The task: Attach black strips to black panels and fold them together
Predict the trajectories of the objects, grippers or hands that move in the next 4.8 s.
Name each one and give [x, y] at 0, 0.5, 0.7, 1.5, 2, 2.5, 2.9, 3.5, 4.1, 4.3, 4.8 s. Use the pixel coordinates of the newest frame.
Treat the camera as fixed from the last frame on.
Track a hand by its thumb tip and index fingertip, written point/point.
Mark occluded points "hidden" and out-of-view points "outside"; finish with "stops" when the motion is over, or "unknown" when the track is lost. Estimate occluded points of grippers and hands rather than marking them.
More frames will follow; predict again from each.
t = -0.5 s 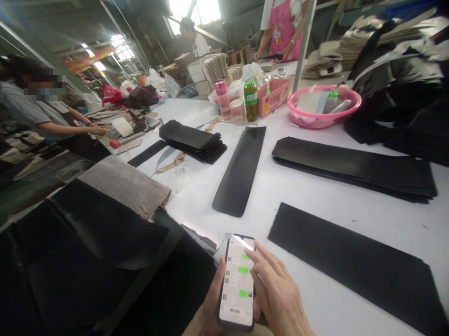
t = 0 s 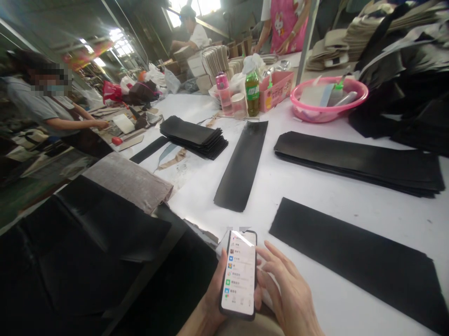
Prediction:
left hand: [227, 249]/[256, 254] [227, 249]/[261, 262] [225, 248]/[261, 262] [225, 248]/[261, 259] [225, 248]/[259, 260] [225, 249]/[259, 260] [224, 249]/[258, 260] [224, 249]/[258, 260] [226, 250]/[260, 261] [227, 249]/[264, 262] [227, 250]/[263, 282]
right hand: [269, 272]/[261, 271] [272, 274]/[267, 271] [272, 273]/[267, 271] [272, 277]/[266, 275] outside [256, 329]/[256, 334] [256, 323]/[254, 332] [257, 324]/[254, 327] [265, 298]/[261, 297] [268, 293]/[264, 289] [271, 287]/[264, 275]

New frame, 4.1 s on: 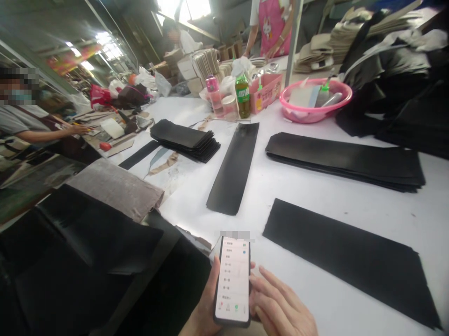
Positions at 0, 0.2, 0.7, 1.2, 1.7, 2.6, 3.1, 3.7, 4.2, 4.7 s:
left hand: [219, 256]/[253, 265] [220, 255]/[257, 266] [220, 255]/[256, 287] [220, 256]/[252, 262] [220, 255]/[255, 266] stops
right hand: [258, 305]/[254, 303] [261, 299]/[257, 294] [264, 292]/[256, 280] [255, 270]/[248, 264] [256, 269]/[250, 259] [265, 265]/[261, 255] [263, 265]/[259, 257] [262, 265]/[258, 262] stops

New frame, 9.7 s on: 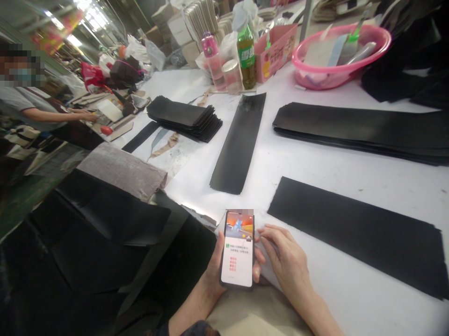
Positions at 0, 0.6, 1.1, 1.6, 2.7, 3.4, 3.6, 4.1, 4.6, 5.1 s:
left hand: [222, 229]/[258, 239] [221, 229]/[258, 238] [222, 230]/[258, 238] [221, 230]/[258, 238] [224, 230]/[260, 240] [225, 229]/[249, 225] [224, 229]/[244, 223] [223, 229]/[247, 223] [225, 227]/[247, 222] [224, 227]/[253, 224]
right hand: [265, 239]/[261, 237] [266, 240]/[261, 239] [265, 239]/[261, 238] [266, 240]/[262, 238] [269, 239]/[264, 235] [245, 238]/[237, 240] [242, 236]/[234, 236] [239, 233]/[233, 232] [235, 230]/[228, 233] [247, 235]/[244, 235]

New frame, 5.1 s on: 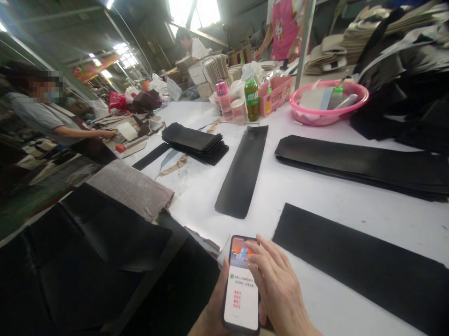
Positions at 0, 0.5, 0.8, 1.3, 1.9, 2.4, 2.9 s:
right hand: [253, 265]/[249, 264] [258, 270]/[254, 266] [260, 269]/[257, 268] [268, 288]/[263, 285] outside outside outside

